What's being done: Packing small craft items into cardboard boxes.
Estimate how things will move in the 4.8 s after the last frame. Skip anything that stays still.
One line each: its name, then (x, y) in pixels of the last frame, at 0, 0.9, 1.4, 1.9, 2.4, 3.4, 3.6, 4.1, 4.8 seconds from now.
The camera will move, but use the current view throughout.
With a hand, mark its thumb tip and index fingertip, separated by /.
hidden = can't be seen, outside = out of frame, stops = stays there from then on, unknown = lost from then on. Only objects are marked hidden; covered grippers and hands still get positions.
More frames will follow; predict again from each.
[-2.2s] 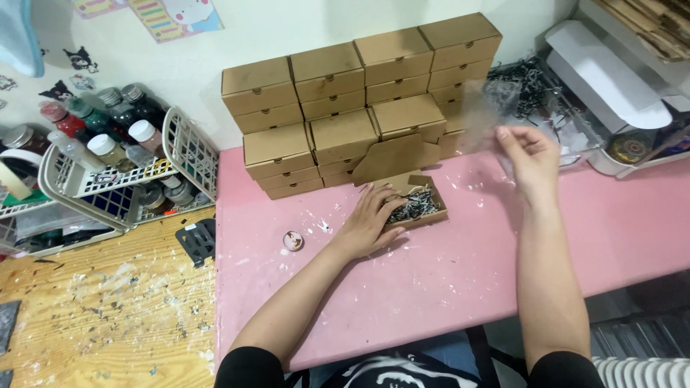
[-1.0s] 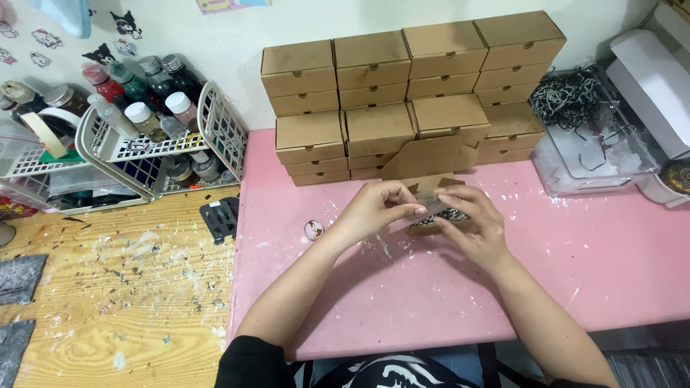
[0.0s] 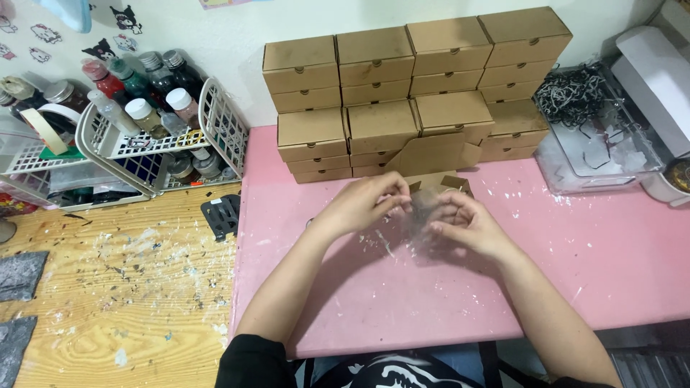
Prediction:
small clear plastic bag: (425, 222) (346, 154) (341, 157) (371, 178) (421, 230) (426, 243) (427, 245) (431, 186) (438, 179)
round pink badge: (309, 223) (309, 223) (323, 228) (438, 180) (457, 168) (429, 217) (427, 239) (438, 199) (452, 180)
left hand: (408, 205)/(405, 201) (342, 150)/(338, 145) (339, 149)/(334, 143) (358, 167)/(357, 168) (400, 215)/(406, 212) (418, 227)/(422, 221) (418, 226)/(422, 220) (412, 188)/(412, 187) (407, 185)/(404, 180)
right hand: (439, 221)/(434, 198) (370, 251)/(362, 234) (320, 244)/(326, 218) (437, 198)/(434, 166) (462, 180)/(465, 155) (439, 211)/(426, 199) (436, 215)/(426, 212) (450, 202)/(441, 189) (464, 181)/(464, 154)

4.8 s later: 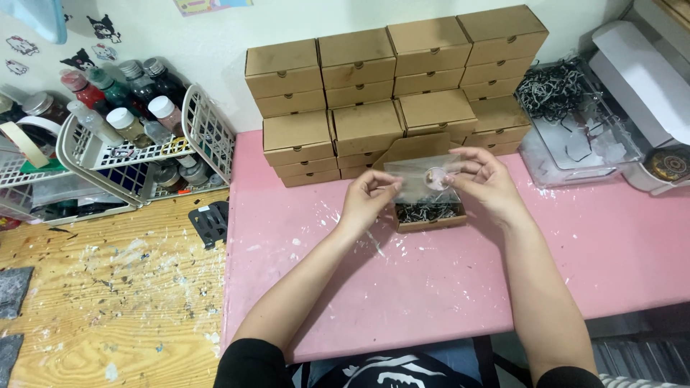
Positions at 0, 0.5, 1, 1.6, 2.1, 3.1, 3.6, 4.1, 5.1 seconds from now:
small brown cardboard box: (428, 202) (428, 202) (416, 197) (421, 196) (429, 197) (426, 207) (423, 192) (421, 182) (414, 180)
small clear plastic bag: (423, 179) (418, 198) (413, 203) (427, 205) stops
round pink badge: (437, 179) (438, 197) (428, 193) (440, 202) stops
left hand: (396, 186)/(393, 181) (393, 187)/(379, 175) (413, 238)/(380, 181) (410, 237)/(380, 185) (414, 235)/(388, 179) (409, 240)/(392, 180) (407, 222)/(381, 174) (405, 213)/(365, 162) (395, 199)/(377, 163)
right hand: (452, 179)/(451, 152) (451, 198)/(447, 180) (433, 211)/(430, 198) (447, 196)/(446, 178) (451, 180)/(466, 157) (443, 184)/(456, 176) (473, 168)/(480, 162) (461, 172)/(470, 148) (438, 189)/(446, 154)

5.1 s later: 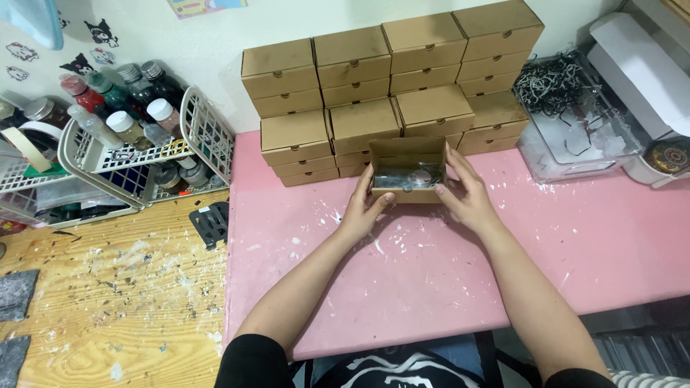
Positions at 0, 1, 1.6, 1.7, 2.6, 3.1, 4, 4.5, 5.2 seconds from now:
small brown cardboard box: (409, 175) (411, 184) (408, 181) (408, 182) (415, 174) (415, 168) (498, 102) (488, 101) (491, 103)
left hand: (392, 195)/(374, 160) (395, 195)/(377, 157) (378, 182)/(377, 166) (378, 180)/(373, 162) (405, 210)/(373, 163) (403, 204)/(371, 155) (336, 156)/(326, 134) (324, 153)/(324, 133) (269, 133)/(248, 111)
right hand: (436, 185)/(443, 150) (430, 190)/(428, 166) (435, 180)/(425, 174) (435, 182)/(424, 174) (452, 165)/(446, 154) (447, 172)/(448, 147) (534, 95)/(538, 83) (482, 111)/(520, 87) (524, 88)/(550, 70)

